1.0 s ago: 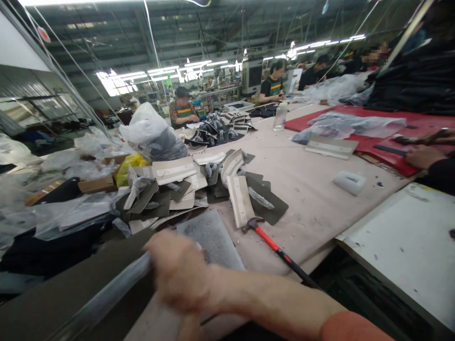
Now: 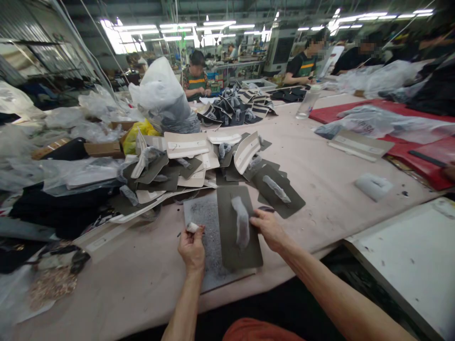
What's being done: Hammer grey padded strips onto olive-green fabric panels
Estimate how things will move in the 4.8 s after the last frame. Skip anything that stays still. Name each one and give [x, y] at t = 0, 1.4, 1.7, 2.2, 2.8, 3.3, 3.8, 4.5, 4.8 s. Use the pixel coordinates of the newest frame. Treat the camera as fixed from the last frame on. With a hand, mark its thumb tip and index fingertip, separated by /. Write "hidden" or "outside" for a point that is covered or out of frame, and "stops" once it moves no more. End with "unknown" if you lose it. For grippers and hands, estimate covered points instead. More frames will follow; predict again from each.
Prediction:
claw hammer with red and black handle: [267, 209] [283, 247] [279, 211] [287, 200] [267, 216] [278, 231] stops
small white-wrapped metal punch: [193, 228] [231, 217] [231, 217] [232, 217] [231, 216] [210, 209] [212, 212] [229, 212] [230, 212]
olive-green panel with grey strip: [239, 227] [247, 253] [247, 253] [247, 253] [247, 253] [241, 261] [243, 248] [245, 252] [246, 254]
left hand: [201, 227]/[197, 226] [235, 221]/[235, 215] [234, 221]/[236, 215] [234, 222]/[237, 217] [236, 222]/[234, 210] [219, 207]/[214, 209] [220, 213]/[215, 211] [233, 215]/[233, 213] [234, 216]/[235, 213]
right hand: [251, 221]/[244, 219] [275, 240]/[279, 247] [279, 219]/[279, 230] [283, 209]/[280, 216] [266, 223]/[264, 216] [242, 235]/[237, 234] [239, 243]/[244, 223] [253, 239]/[254, 223] [280, 237]/[280, 233]

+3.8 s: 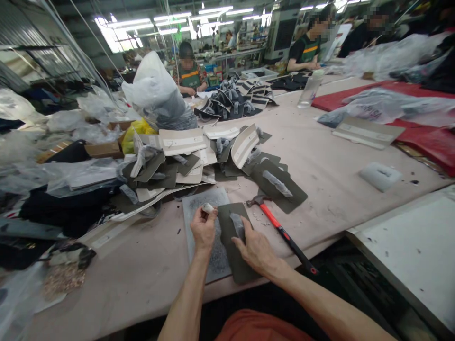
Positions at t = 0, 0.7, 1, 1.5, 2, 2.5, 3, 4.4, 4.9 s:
claw hammer with red and black handle: [276, 224] [276, 224] [276, 223] [277, 201] [275, 210] [272, 216] [276, 225] stops
small white-wrapped metal punch: [208, 208] [226, 208] [227, 207] [232, 210] [233, 211] [231, 211] [209, 205] hidden hidden
olive-green panel with grey strip: [240, 242] [242, 246] [244, 248] [244, 248] [244, 248] [244, 248] [242, 251] [213, 230] hidden
left hand: [216, 209]/[212, 207] [230, 210]/[230, 208] [231, 211]/[232, 208] [234, 214]/[237, 211] [233, 215]/[237, 213] [234, 216]/[236, 212] [215, 204]/[213, 206] [206, 227]/[207, 226] [199, 225]/[206, 225]
right hand: [236, 237]/[241, 217] [249, 233]/[251, 217] [278, 230]/[279, 226] [279, 210]/[282, 221] unknown

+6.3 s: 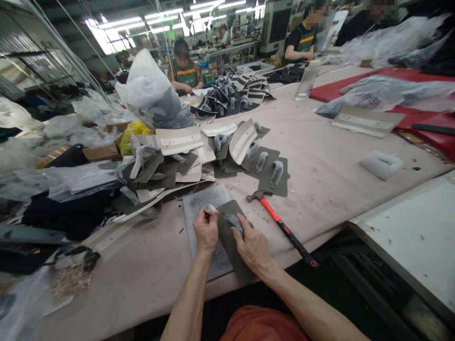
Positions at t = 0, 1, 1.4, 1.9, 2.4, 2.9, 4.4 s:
claw hammer with red and black handle: [277, 219] [277, 219] [276, 218] [252, 209] [258, 209] [280, 214] [280, 214]
small white-wrapped metal punch: [210, 209] [221, 207] [223, 209] [225, 210] [226, 212] [224, 211] [220, 207]
olive-green panel with grey strip: [237, 241] [240, 241] [242, 244] stops
left hand: [217, 212]/[215, 209] [225, 209]/[226, 207] [228, 213]/[229, 209] [227, 214]/[230, 211] [228, 214]/[231, 210] [228, 214]/[229, 209] [225, 209]/[224, 207]
right hand: [234, 228]/[237, 215] [234, 236]/[233, 228] [278, 225]/[281, 223] [259, 210]/[267, 217] [263, 217]/[271, 224] [248, 234]/[235, 227] [229, 232]/[233, 222]

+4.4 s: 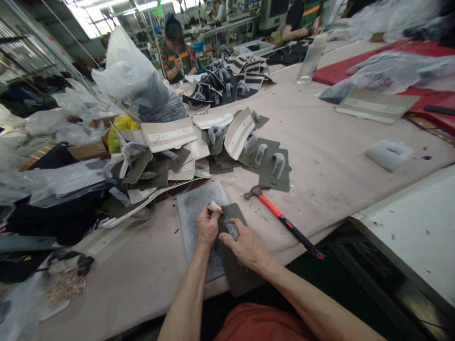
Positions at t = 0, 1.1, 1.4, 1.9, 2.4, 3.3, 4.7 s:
claw hammer with red and black handle: [277, 213] [275, 218] [252, 214] [259, 214] [282, 215] stops
small white-wrapped metal punch: [214, 207] [224, 211] [224, 212] [224, 215] [222, 212] hidden [212, 206]
olive-green panel with grey strip: [275, 170] [275, 170] [275, 170] [275, 170] [275, 170] [275, 170] [236, 245]
left hand: [220, 209]/[219, 206] [226, 216]/[229, 212] stops
right hand: [223, 234]/[228, 222] [269, 215]/[270, 221] [261, 216]/[268, 221] [263, 222]/[271, 227] [250, 232]/[239, 219] [184, 201]/[181, 193] [223, 232]/[224, 223]

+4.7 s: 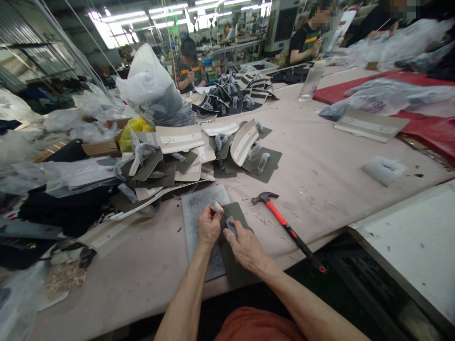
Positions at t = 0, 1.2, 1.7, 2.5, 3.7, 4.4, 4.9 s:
claw hammer with red and black handle: [282, 220] [266, 198] [254, 212] [283, 215] [273, 204] [282, 219] [273, 171]
small white-wrapped metal punch: [217, 207] [226, 209] [227, 211] [218, 205] [220, 206] [227, 209] [227, 209]
left hand: [221, 211]/[220, 206] [227, 214]/[230, 210] [227, 216]/[231, 211] [223, 206]/[222, 205] [224, 207]/[224, 205] [229, 212]/[230, 207] [230, 212]/[231, 209]
right hand: [226, 231]/[227, 223] [265, 208]/[270, 217] [259, 215]/[266, 221] [234, 243]/[230, 241] [267, 212]/[269, 205] [274, 217]/[277, 222] [276, 189]/[280, 197]

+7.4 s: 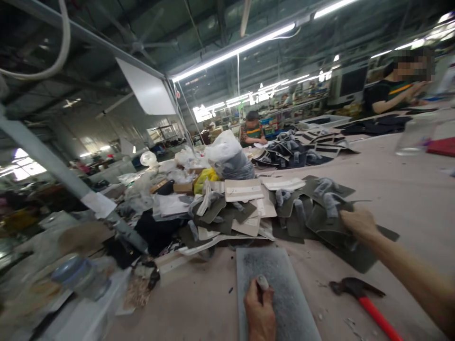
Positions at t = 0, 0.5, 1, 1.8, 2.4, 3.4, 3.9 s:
claw hammer with red and black handle: [380, 320] [380, 320] [380, 320] outside hidden outside outside
small white-wrapped metal punch: [262, 283] [260, 284] [286, 277] [295, 285] [298, 288] [281, 270] [268, 263]
olive-green panel with grey strip: [355, 239] outside outside outside outside outside outside
left hand: [270, 288]/[267, 285] [266, 286]/[264, 283] [295, 285]/[294, 279] [301, 295]/[304, 288] [302, 297]/[307, 294] [288, 275]/[285, 276] [278, 269]/[272, 264]
right hand: [328, 197]/[324, 197] outside/[330, 326] outside/[325, 329] outside unknown

